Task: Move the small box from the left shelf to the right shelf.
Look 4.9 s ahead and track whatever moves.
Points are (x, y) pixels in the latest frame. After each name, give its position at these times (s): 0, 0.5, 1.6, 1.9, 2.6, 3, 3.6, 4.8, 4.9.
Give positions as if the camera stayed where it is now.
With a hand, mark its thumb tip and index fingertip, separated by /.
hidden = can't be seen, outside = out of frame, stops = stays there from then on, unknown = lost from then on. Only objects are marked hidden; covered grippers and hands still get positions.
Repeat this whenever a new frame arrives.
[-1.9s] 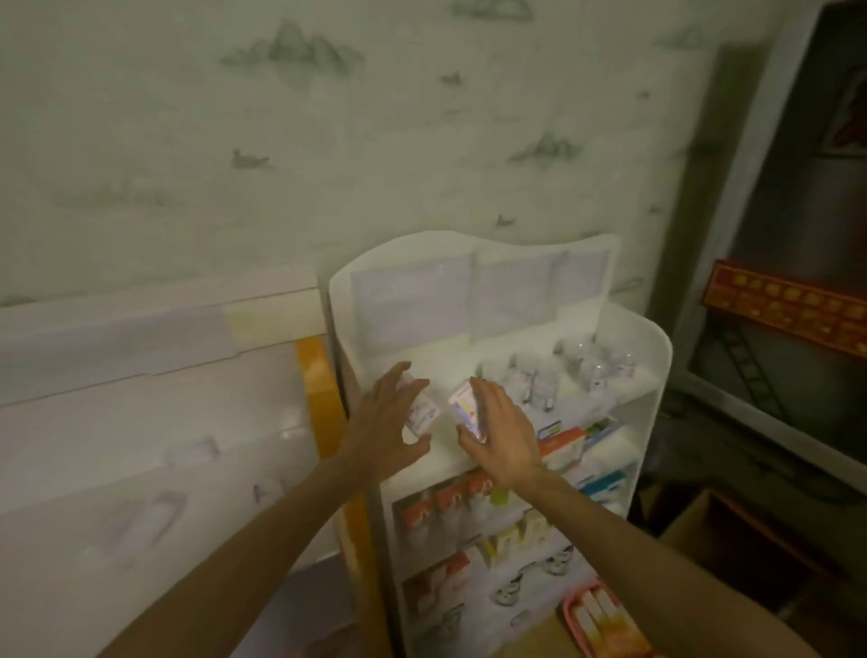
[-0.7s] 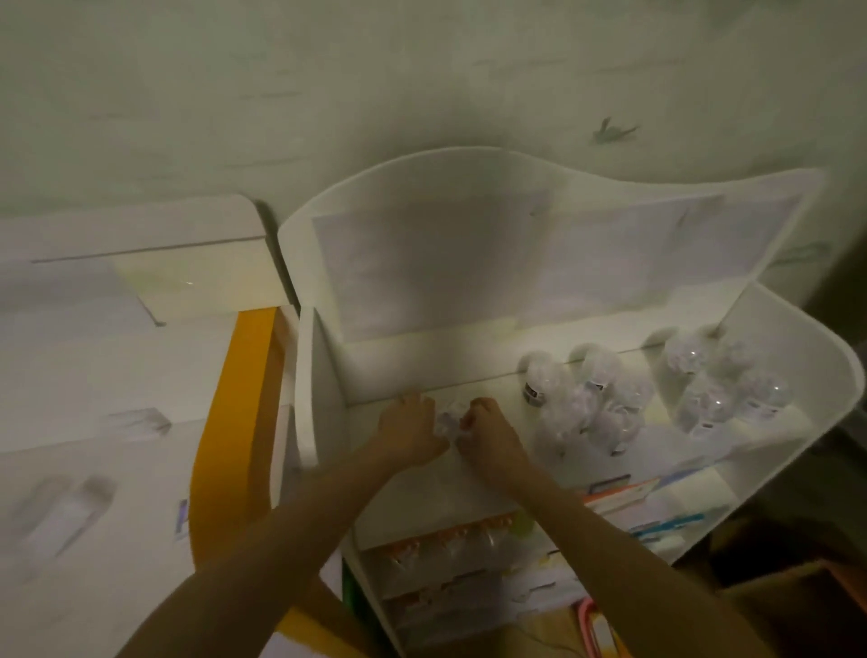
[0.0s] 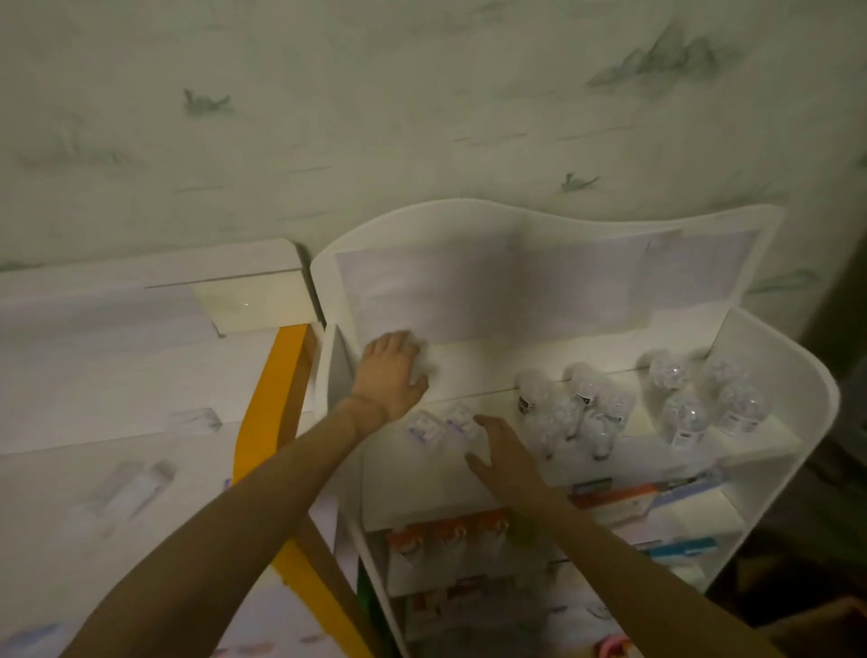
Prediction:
small clear plastic box: (115, 486) (115, 486) (115, 486) (115, 486) (114, 457) (82, 445) (92, 450) (402, 491) (411, 479)
small clear plastic box with label: (192, 422) (192, 422) (192, 422) (192, 422) (185, 420) (159, 443) (110, 464) (494, 503) (490, 492)
left hand: (426, 381)/(415, 350) (307, 451)/(264, 401) (8, 564)/outside (60, 538)/(33, 491) (107, 475)/(100, 444) (64, 473)/(64, 442) (72, 484)/(71, 435) (419, 515)/(412, 477) (424, 501)/(414, 470)
right hand: (467, 454)/(477, 417) (412, 520)/(426, 458) (136, 534)/(157, 476) (146, 478)/(162, 431) (184, 442)/(181, 424) (148, 460)/(160, 440) (74, 481)/(116, 437) (479, 508)/(499, 481) (478, 500)/(497, 473)

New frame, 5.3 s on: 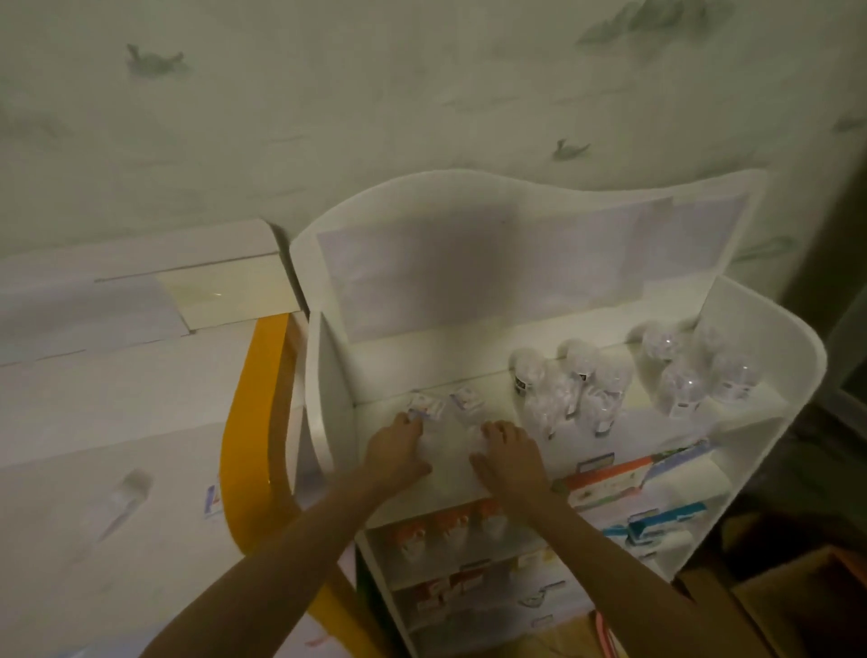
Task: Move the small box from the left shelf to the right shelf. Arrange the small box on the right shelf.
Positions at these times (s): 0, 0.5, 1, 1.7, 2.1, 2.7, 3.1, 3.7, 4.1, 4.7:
small clear plastic box: (420, 437) (414, 419) stops
small clear plastic box with label: (477, 438) (466, 417) (474, 415) stops
small clear box with white label: (119, 502) (119, 502) (119, 502) (119, 502) (119, 502) (119, 502) (122, 504) (113, 537) (167, 601) (416, 537)
small clear box with blue-white label: (214, 501) (214, 501) (214, 501) (214, 501) (214, 501) (201, 510) (193, 516) (171, 563) (244, 649) (502, 567)
left hand: (433, 465)/(420, 433) (426, 442)/(410, 414) (418, 453)/(398, 404) (295, 579)/(275, 514) (106, 629)/(80, 577) (85, 560)/(76, 511) (92, 543)/(90, 503) (82, 574)/(79, 536) (145, 653)/(140, 598) (416, 594)/(407, 525)
right hand: (471, 454)/(485, 424) (455, 437)/(476, 393) (466, 441)/(483, 395) (386, 591)/(372, 550) outside/(171, 618) (172, 546)/(205, 486) (198, 531)/(203, 493) (176, 585)/(181, 537) outside/(254, 619) (498, 600)/(499, 536)

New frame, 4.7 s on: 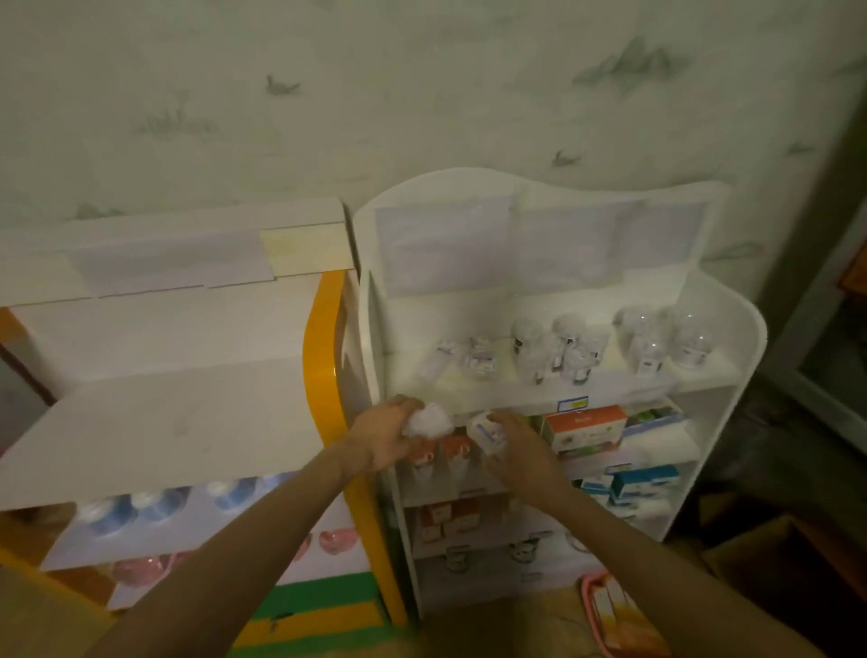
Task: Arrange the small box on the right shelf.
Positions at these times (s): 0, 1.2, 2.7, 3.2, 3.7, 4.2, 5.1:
small clear box with white label: (428, 421) (448, 383) (439, 378) (437, 389) stops
small clear box with blue-white label: (486, 433) (483, 386) (475, 381) (475, 384) (474, 384) (469, 387) (463, 389)
left hand: (426, 442)/(423, 404) (454, 393)/(448, 372) (446, 375)/(436, 361) (444, 380)/(430, 371) (445, 408)/(443, 376) (459, 398)/(435, 384) (448, 396)/(429, 383)
right hand: (483, 459)/(487, 419) (483, 392)/(481, 378) (476, 385)/(474, 369) (475, 388)/(474, 367) (476, 394)/(474, 371) (476, 398)/(470, 376) (470, 393)/(462, 376)

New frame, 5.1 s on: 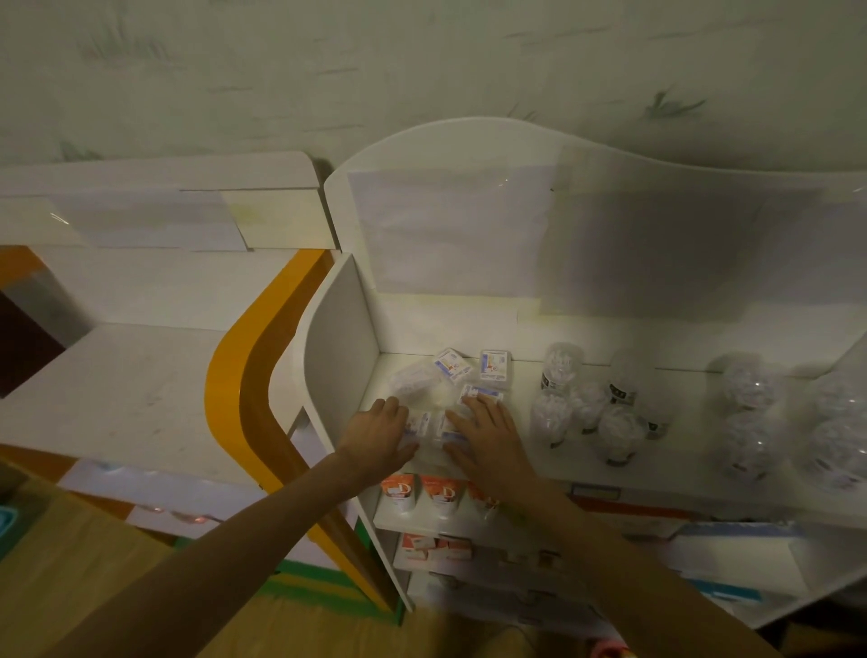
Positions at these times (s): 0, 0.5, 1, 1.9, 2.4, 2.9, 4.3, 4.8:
small clear plastic box with label: (482, 395) (482, 395) (482, 395) (482, 395) (476, 394) (478, 398) (456, 399) (456, 398)
small clear box with white label: (416, 425) (409, 429) (392, 436) (385, 433) (377, 432) (370, 431) stops
small clear box with blue-white label: (451, 427) (437, 431) (421, 435) (416, 435) (424, 434) stops
left hand: (420, 439)/(404, 413) (417, 445)/(406, 421) (398, 453)/(400, 412) (393, 441)/(394, 396) (415, 401)/(408, 370) (414, 391)/(415, 372) (401, 381)/(399, 357) (399, 387)/(405, 366)
right hand: (448, 443)/(450, 412) (434, 452)/(440, 427) (418, 459)/(424, 431) (419, 429)/(429, 398) (460, 415)/(462, 398) (473, 413)/(463, 400) (462, 413)/(453, 401) (466, 418)/(459, 394)

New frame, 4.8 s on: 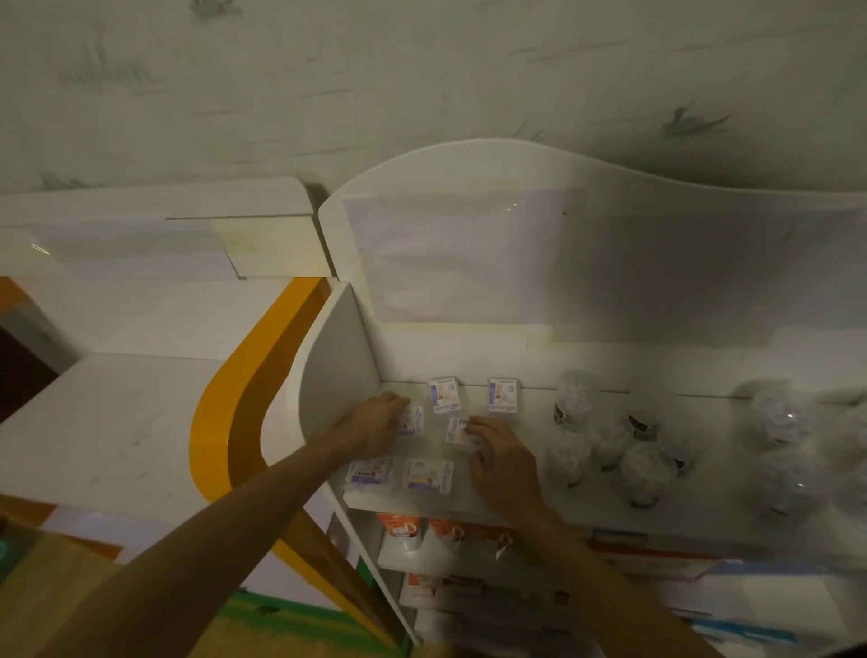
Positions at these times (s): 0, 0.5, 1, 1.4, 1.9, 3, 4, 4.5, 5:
small clear plastic box with label: (463, 431) (453, 436) (452, 435) (458, 431) (456, 413) (445, 438) (429, 440) stops
left hand: (402, 422)/(408, 398) (422, 435)/(420, 410) (429, 462)/(414, 410) (428, 462)/(413, 411) (428, 462)/(413, 411) (428, 462)/(419, 415) (429, 461)/(417, 422) (426, 457)/(416, 417) (444, 427)/(441, 388)
right hand: (475, 456)/(467, 429) (471, 446)/(474, 435) (455, 449)/(469, 419) (466, 440)/(473, 417) (456, 422)/(463, 413) (458, 451)/(472, 445) (446, 460)/(453, 431) stops

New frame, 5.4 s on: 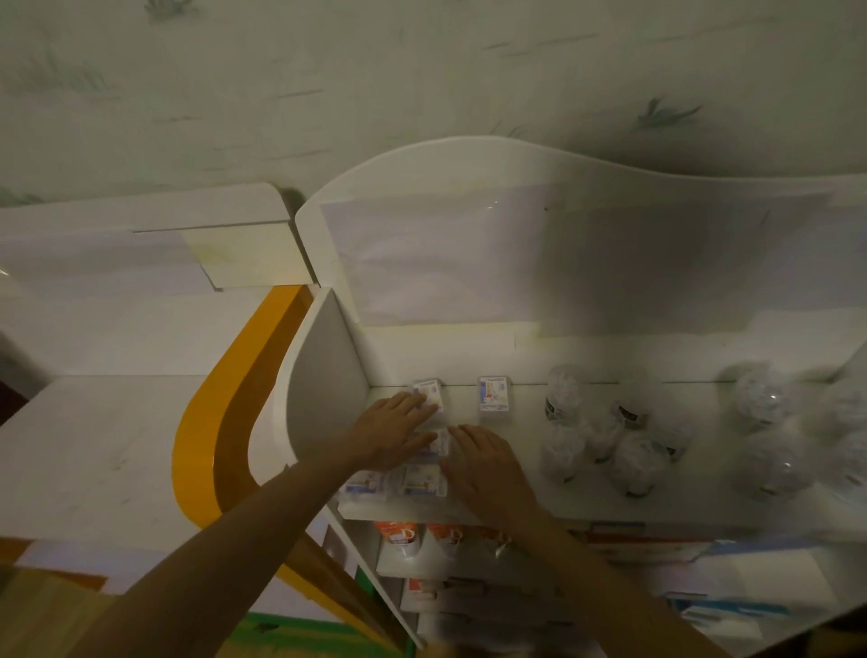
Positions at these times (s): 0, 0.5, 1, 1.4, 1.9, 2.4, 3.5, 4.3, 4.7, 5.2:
small clear box with blue-white label: (428, 396) (408, 409) (385, 417) stops
small clear box with blue-white label: (493, 395) (493, 395) (493, 395) (493, 395) (493, 395) (493, 395) (431, 411) stops
small clear plastic box with label: (435, 442) (435, 442) (435, 442) (435, 442) (435, 442) (435, 442) (435, 442) (415, 445) stops
left hand: (433, 433)/(435, 400) (415, 429)/(412, 399) (413, 443)/(389, 404) (411, 441)/(387, 406) (413, 443)/(387, 406) (413, 443)/(387, 405) (413, 442)/(387, 404) (401, 437)/(386, 406) (399, 434)/(385, 405) (393, 433)/(383, 406)
right hand: (445, 457)/(451, 430) (444, 459)/(451, 430) (443, 459)/(450, 429) (442, 462)/(450, 431) (441, 465)/(451, 435) (457, 442)/(473, 411) (440, 421)/(428, 412) (418, 453)/(417, 419) stops

